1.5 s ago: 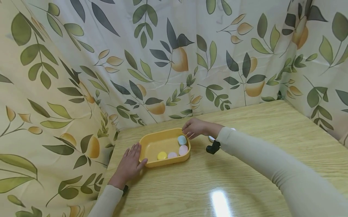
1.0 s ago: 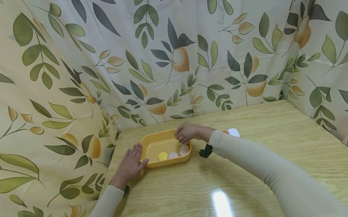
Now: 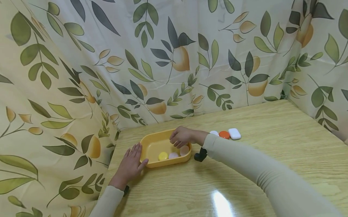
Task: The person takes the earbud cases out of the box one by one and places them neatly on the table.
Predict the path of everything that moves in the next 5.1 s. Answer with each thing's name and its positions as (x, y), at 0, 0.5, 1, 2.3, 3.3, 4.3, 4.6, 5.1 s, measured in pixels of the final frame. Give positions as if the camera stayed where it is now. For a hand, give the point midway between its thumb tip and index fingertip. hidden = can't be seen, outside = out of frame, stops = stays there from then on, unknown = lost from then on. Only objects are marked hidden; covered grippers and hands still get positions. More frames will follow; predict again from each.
round pale pink earbud case: (173, 156) (173, 156) (173, 156) (173, 156) (173, 156) (170, 154) (170, 154) (168, 150)
right hand: (176, 141) (173, 144) (172, 148) (176, 151) (175, 154) (176, 153) (174, 152) (173, 148)

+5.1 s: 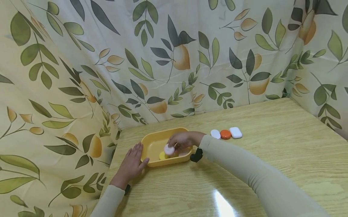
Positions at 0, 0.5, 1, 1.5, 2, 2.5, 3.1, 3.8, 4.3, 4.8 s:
round pale pink earbud case: (169, 149) (171, 146) (174, 143) (178, 142) (180, 141) (183, 140) (188, 138) (194, 137) (200, 136) (207, 134)
right hand: (174, 147) (176, 143) (179, 140) (182, 139) (184, 138) (188, 137) (193, 135) (198, 134) (204, 133) (211, 131)

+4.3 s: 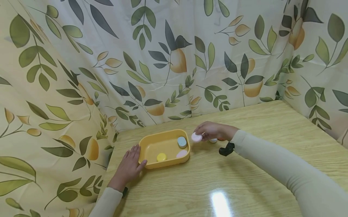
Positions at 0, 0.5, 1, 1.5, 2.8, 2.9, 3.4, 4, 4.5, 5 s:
round pale pink earbud case: (197, 137) (204, 135) (212, 134) (219, 133) (234, 130) (235, 130) (239, 129) (241, 130) (242, 132) (243, 132)
right hand: (201, 134) (208, 132) (216, 131) (223, 130) (239, 126) (240, 126) (244, 125) (246, 126) (247, 127) (248, 128)

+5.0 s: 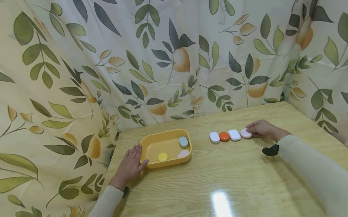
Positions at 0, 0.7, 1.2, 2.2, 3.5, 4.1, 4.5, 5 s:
right hand: (251, 129) (250, 126) (223, 122) (185, 129) (167, 145) (166, 151) (164, 153) (163, 155)

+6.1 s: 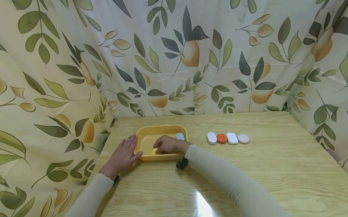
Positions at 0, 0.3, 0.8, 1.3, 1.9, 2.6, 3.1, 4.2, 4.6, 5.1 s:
round yellow earbud case: (156, 151) (156, 151) (157, 151) (159, 150) (162, 148) (167, 144) (172, 140) (191, 137) (196, 136) (203, 135)
right hand: (161, 151) (161, 150) (164, 149) (165, 148) (168, 145) (173, 141) (178, 138) (197, 134) (202, 134) (209, 132)

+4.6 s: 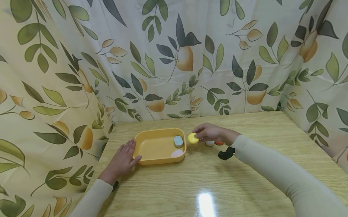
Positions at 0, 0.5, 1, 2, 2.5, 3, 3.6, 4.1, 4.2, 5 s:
round yellow earbud case: (194, 138) (200, 136) (204, 138) (213, 140) (213, 144) (213, 148) (209, 153) (208, 153) (208, 153) (213, 153)
right hand: (199, 136) (206, 134) (210, 135) (220, 137) (220, 141) (221, 144) (219, 149) (215, 153) (215, 154) (218, 153)

